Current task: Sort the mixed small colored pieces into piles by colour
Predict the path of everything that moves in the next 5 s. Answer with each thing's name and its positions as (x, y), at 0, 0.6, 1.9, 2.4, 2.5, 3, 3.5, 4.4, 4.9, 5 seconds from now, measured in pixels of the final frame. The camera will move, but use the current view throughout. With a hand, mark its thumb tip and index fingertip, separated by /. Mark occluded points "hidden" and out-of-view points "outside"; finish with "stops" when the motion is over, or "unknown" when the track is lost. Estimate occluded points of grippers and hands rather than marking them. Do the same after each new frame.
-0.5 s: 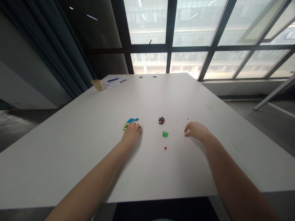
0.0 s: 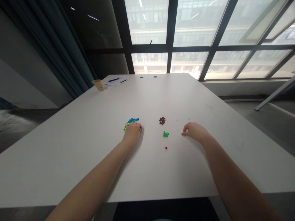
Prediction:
left hand: (140, 128)/(141, 130) (140, 128)/(142, 130) (143, 129)/(145, 130) (143, 129)/(145, 130) (143, 129)/(145, 130) (143, 129)/(145, 130) (148, 129)/(149, 129) (142, 130)/(146, 128) (163, 139)/(163, 134) (161, 137)/(162, 133)
right hand: (184, 134)/(184, 134) (187, 133)/(188, 134) (187, 136)/(186, 136) (189, 134)/(187, 134) (187, 136)/(187, 135) (188, 136)/(187, 136) (184, 126)/(184, 128) (181, 153)/(179, 151) (160, 136)/(163, 138) (159, 134)/(161, 137)

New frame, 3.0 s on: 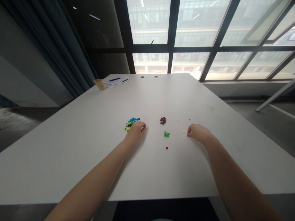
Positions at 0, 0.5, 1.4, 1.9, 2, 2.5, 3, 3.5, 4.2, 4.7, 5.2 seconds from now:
tiny green piece: hidden hidden hidden (163, 130) (162, 131) (160, 130) (160, 132) (168, 131) (171, 137) stops
left hand: (145, 128)/(146, 129) (150, 128)/(150, 128) (143, 129)/(148, 127) (165, 138)/(165, 133) (163, 136)/(164, 132) (160, 132)/(161, 130) (162, 134)/(163, 133) (150, 127)/(152, 121) (143, 125)/(144, 126) (158, 129)/(157, 125) (159, 134)/(155, 129)
right hand: (189, 135)/(188, 135) (185, 125)/(185, 127) (182, 152)/(180, 150) (162, 135)/(164, 137) (161, 133)/(163, 136) (163, 125)/(163, 128) (163, 131)/(158, 133) (169, 131)/(168, 133) (173, 128)/(171, 129) (167, 128)/(165, 128) (162, 134)/(159, 133)

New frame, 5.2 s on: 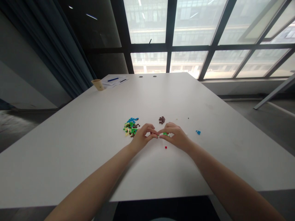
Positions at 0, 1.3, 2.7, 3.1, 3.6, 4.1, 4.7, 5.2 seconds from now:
tiny green piece: (158, 135) (170, 136) hidden hidden (170, 134) stops
small brown piece: hidden hidden (158, 132) (158, 132) (167, 123) (165, 121) hidden hidden
left hand: (157, 136)/(153, 130) (137, 128)/(141, 128) (156, 132)/(157, 132) (157, 132)/(157, 132) (139, 126)/(139, 125) (138, 125)/(140, 127) (153, 128)/(155, 127) (158, 130)/(156, 129)
right hand: (160, 136)/(157, 134) (173, 137)/(170, 137) (162, 134)/(160, 131) (160, 133)/(158, 132) (169, 123)/(167, 122) (171, 126)/(166, 122) (165, 131)/(160, 128) (161, 131)/(159, 129)

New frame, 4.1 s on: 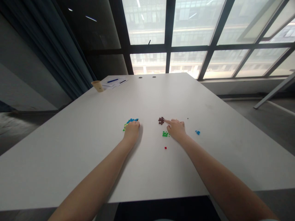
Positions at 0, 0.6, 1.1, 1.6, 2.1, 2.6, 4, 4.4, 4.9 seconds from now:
small brown piece: hidden (153, 127) (157, 130) (165, 125) (163, 122) (164, 122) hidden hidden hidden
small brown piece: hidden hidden hidden hidden hidden hidden (156, 130) (167, 125) (167, 124)
left hand: (138, 126)/(140, 128) (152, 128)/(154, 127) (156, 130)/(154, 129) (142, 131)/(143, 128) (133, 130)/(136, 132) (137, 130)/(143, 128) (155, 131)/(154, 128) (151, 131)/(150, 129) (138, 136)/(138, 134)
right hand: (169, 126)/(165, 122) (163, 131)/(159, 128) (159, 131)/(157, 129) (166, 125)/(165, 125) (164, 122)/(164, 123) (168, 126)/(166, 126) (160, 131)/(156, 127) (168, 126)/(166, 125) (169, 125)/(166, 125)

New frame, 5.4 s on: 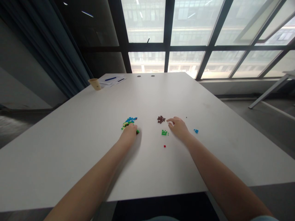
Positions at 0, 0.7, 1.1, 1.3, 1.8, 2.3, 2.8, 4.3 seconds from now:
small green brick: hidden hidden hidden hidden hidden (149, 124) (155, 128) (167, 131)
left hand: (134, 131)/(137, 133) (137, 128)/(138, 130) (135, 129)/(139, 129) (136, 126)/(139, 128) (137, 126)/(137, 129) (147, 124)/(147, 116) (153, 130)/(157, 119) (138, 127)/(140, 129)
right hand: (171, 123)/(166, 122) (171, 124)/(167, 124) (171, 124)/(167, 124) (171, 125)/(167, 124) (171, 124)/(167, 124) (165, 125)/(162, 125) (158, 129)/(156, 126) (172, 127)/(168, 128)

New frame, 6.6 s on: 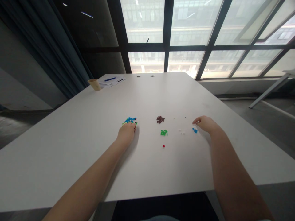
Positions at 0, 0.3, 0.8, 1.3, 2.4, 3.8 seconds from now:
small brown piece: hidden (142, 126) (155, 129) (155, 131) (162, 119) (162, 119)
left hand: (134, 128)/(135, 130) (142, 128)/(144, 127) (155, 130)/(155, 128) (155, 130)/(155, 130) (130, 129)/(133, 128) (148, 131)/(151, 129)
right hand: (198, 124)/(193, 124) (175, 123)/(170, 122) (159, 129)/(155, 127) (156, 131)/(153, 130) (166, 118)/(165, 118) (153, 129)/(152, 127)

